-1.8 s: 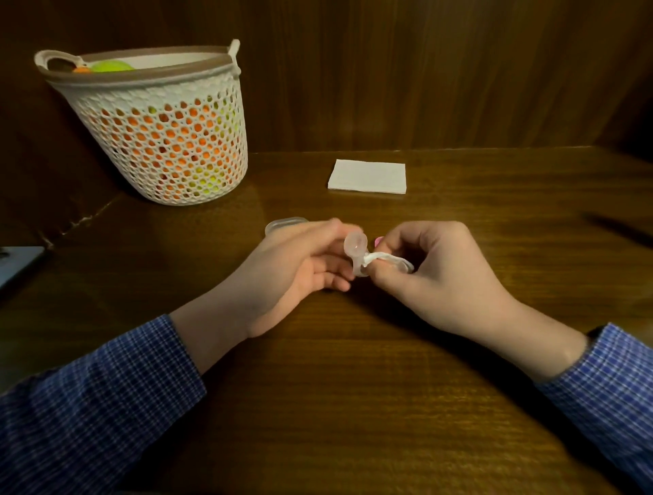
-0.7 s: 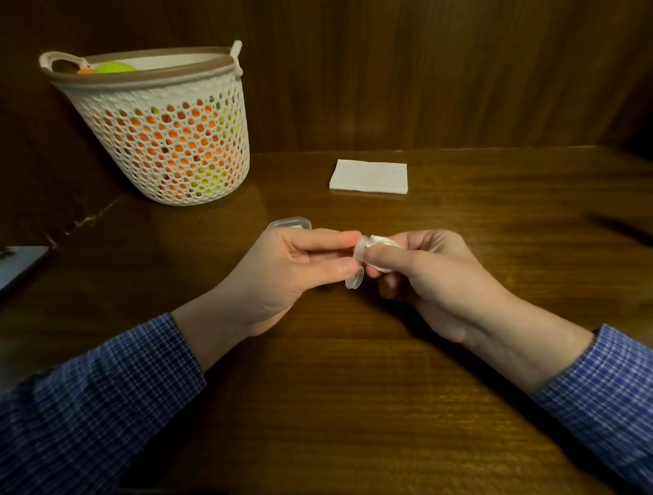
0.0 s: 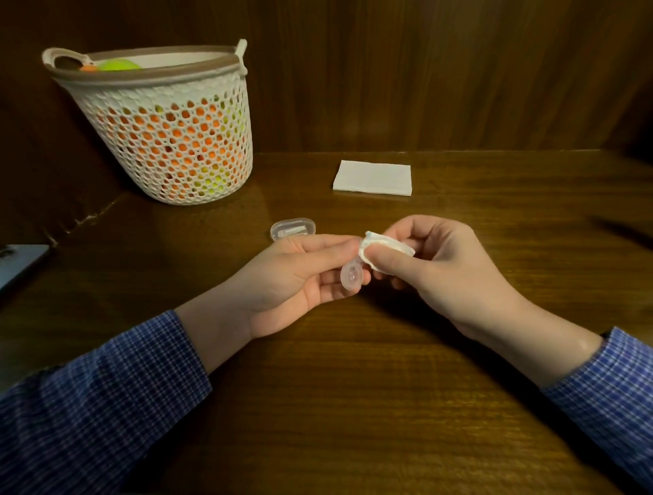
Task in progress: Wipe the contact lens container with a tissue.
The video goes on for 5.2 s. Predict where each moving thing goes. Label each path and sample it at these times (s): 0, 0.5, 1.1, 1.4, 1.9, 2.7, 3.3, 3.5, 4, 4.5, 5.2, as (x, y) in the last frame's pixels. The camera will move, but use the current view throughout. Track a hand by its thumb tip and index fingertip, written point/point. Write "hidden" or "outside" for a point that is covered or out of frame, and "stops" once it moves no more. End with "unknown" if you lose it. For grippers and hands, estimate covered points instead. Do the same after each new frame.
clear twin-well contact lens case: (356, 265) (358, 276) (354, 266) (351, 265) (351, 274) (349, 252) (363, 239) (358, 238) (348, 268) (354, 276) (361, 257)
crumpled white tissue: (385, 248) (387, 258) (382, 249) (378, 255) (374, 259) (367, 262) (380, 253) (381, 252) (376, 275) (379, 265) (384, 233)
left hand: (354, 247)/(374, 246) (357, 266)/(376, 270) (357, 252)/(381, 253) (355, 252)/(374, 255) (351, 261)/(373, 259) (350, 242)/(368, 243) (355, 251)/(382, 243) (353, 254)/(375, 235) (350, 229)/(361, 281) (348, 270)/(372, 277) (359, 260)/(370, 237)
right hand: (369, 250)/(373, 252) (364, 264)/(378, 263) (378, 246)/(390, 242) (372, 279)/(357, 249) (365, 269)/(349, 259) (358, 284)/(342, 257) (369, 269)/(357, 249) (363, 267)/(355, 256) (369, 287)/(359, 279) (373, 282)/(355, 272) (378, 242)/(363, 235)

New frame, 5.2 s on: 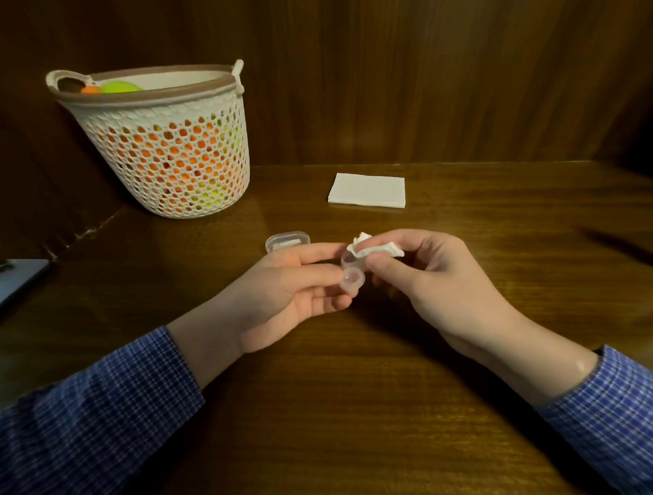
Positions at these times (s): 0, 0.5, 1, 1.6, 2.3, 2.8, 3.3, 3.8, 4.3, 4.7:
clear twin-well contact lens case: (352, 272) (345, 273) (337, 256) (373, 256) (357, 263) (350, 253) (370, 265) (372, 266) (371, 269) (342, 270)
crumpled white tissue: (374, 248) (371, 262) (378, 254) (395, 237) (380, 251) (390, 249) (405, 245) (384, 284) (393, 280) (428, 237)
left hand: (350, 275)/(362, 252) (345, 282)/(354, 243) (338, 266)/(334, 234) (372, 264)/(371, 249) (354, 262)/(356, 242) (349, 257)/(347, 247) (369, 278)/(368, 245) (370, 276)/(369, 244) (370, 282)/(374, 247) (344, 275)/(346, 251)
right hand: (369, 256)/(354, 251) (361, 270)/(347, 264) (370, 262)/(354, 256) (384, 247)/(377, 239) (374, 259)/(359, 257) (369, 264)/(365, 251) (381, 256)/(380, 256) (375, 266)/(351, 265) (382, 265)/(355, 265) (426, 226)/(407, 235)

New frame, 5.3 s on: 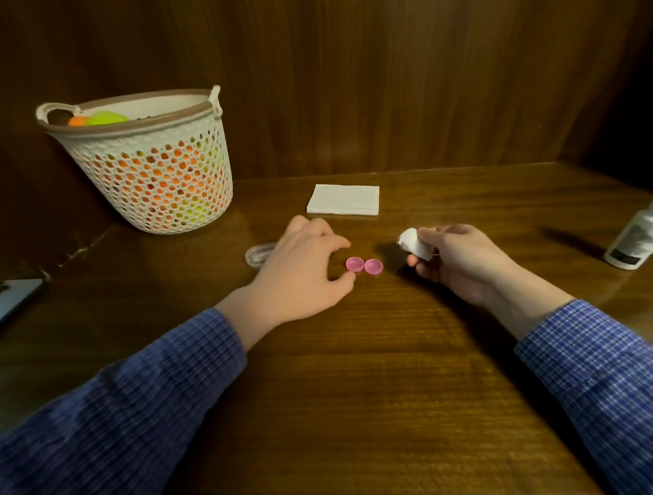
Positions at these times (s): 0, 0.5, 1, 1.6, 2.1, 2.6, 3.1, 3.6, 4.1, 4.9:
crumpled white tissue: (414, 243) (409, 243) (380, 262) (371, 265) (381, 268) (380, 264) (385, 256) (383, 258) (388, 256) (374, 245)
pink lens case cap: (354, 264) (354, 261) (340, 270) (349, 271) (357, 272) (355, 268) (364, 267) (357, 259) (362, 262) (355, 253)
left hand: (355, 265)/(354, 235) (361, 261)/(364, 252) (340, 285)/(348, 255) (358, 287)/(363, 254) (361, 288)/(365, 258) (361, 281)/(367, 250) (367, 277)/(367, 244) (358, 273)/(367, 253) (356, 257)/(365, 244) (359, 267)/(362, 234)
right hand: (415, 230)/(411, 236) (408, 229)/(398, 238) (378, 245)/(363, 254) (365, 270)/(364, 263) (357, 268)/(370, 263) (356, 261)/(365, 257) (360, 258)/(361, 274) (361, 257)/(366, 261) (364, 254)/(366, 267) (359, 251)/(365, 262)

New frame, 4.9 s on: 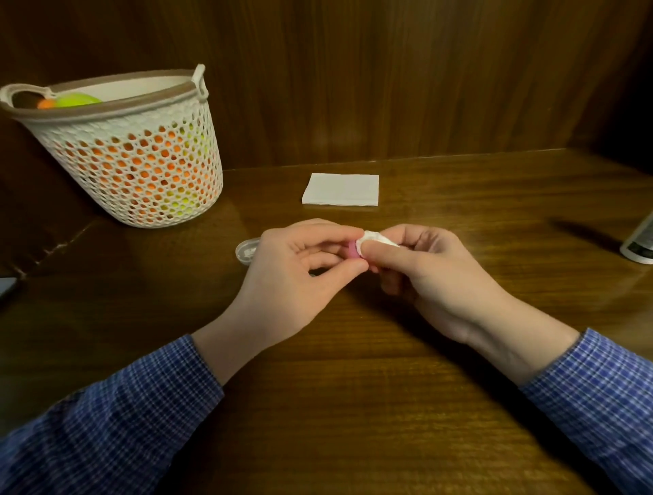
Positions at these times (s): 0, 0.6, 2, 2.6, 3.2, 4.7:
crumpled white tissue: (374, 241) (400, 229) (396, 245) (398, 253) (391, 248) (396, 249)
pink lens case cap: (353, 250) (345, 247) hidden hidden (340, 253) (340, 253)
pink lens case cap: hidden (374, 263) (371, 248) (370, 249) (372, 252) hidden
left hand: (357, 265)/(362, 228) (348, 261)/(353, 230) (378, 260)/(387, 239) (375, 266)/(384, 248) (373, 257)/(381, 232) (368, 260)/(387, 253)
right hand: (358, 248)/(365, 260) (377, 229)/(394, 235) (378, 244)/(384, 248) (375, 247)/(377, 247) (368, 240)/(370, 257) (371, 246)/(372, 244)

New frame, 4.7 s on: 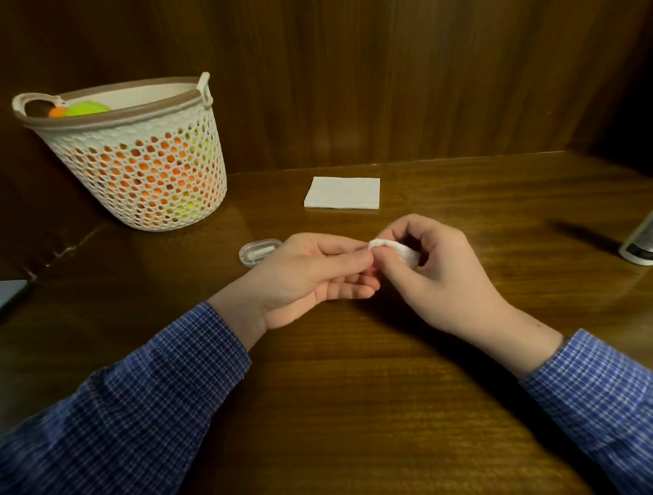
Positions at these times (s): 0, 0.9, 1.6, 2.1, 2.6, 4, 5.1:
clear twin-well contact lens case: hidden hidden hidden hidden (300, 289) (302, 296) (321, 308)
crumpled white tissue: (395, 251) (395, 252) (393, 270) (408, 239) (401, 248) (315, 288) (318, 298)
left hand: (368, 262)/(386, 255) (379, 268)/(384, 246) (379, 269)/(383, 235) (380, 261)/(383, 229) (306, 272)/(304, 239) (321, 296)/(303, 251) (312, 306)/(316, 256)
right hand: (371, 248)/(372, 246) (366, 251)/(379, 270) (371, 255)/(369, 272) (396, 228)/(394, 242) (392, 232)/(388, 245) (316, 291)/(306, 289) (329, 293)/(313, 301)

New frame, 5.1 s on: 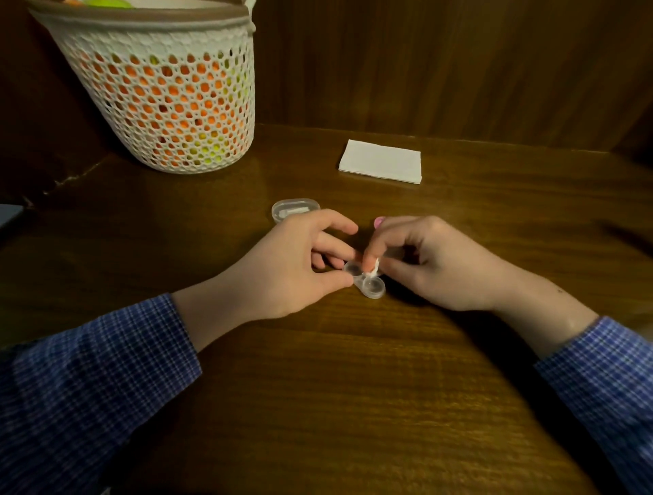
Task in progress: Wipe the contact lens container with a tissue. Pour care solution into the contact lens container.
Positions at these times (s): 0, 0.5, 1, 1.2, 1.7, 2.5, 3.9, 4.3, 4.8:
clear twin-well contact lens case: (364, 281) (364, 280) (365, 279) (365, 278) (376, 268) (385, 266) (379, 268) stops
crumpled white tissue: (373, 268) (380, 264) (379, 271) (380, 273) (390, 164) (363, 145) stops
white care solution bottle: outside outside outside outside outside outside (478, 214) (407, 208) (405, 222)
left hand: (353, 278)/(362, 223) (351, 278)/(361, 231) (352, 278)/(362, 235) (354, 278)/(362, 234) (377, 278)/(384, 240) (386, 277)/(399, 234) (457, 138)/(461, 156) (372, 165)/(392, 183) (374, 181)/(391, 199)
right hand: (375, 266)/(358, 272) (385, 255)/(366, 260) (387, 260)/(366, 266) (386, 266)/(365, 273) (388, 167)/(391, 164) (441, 182)/(438, 177) (442, 228)/(443, 198) (373, 222)/(372, 198) (374, 236)/(369, 217)

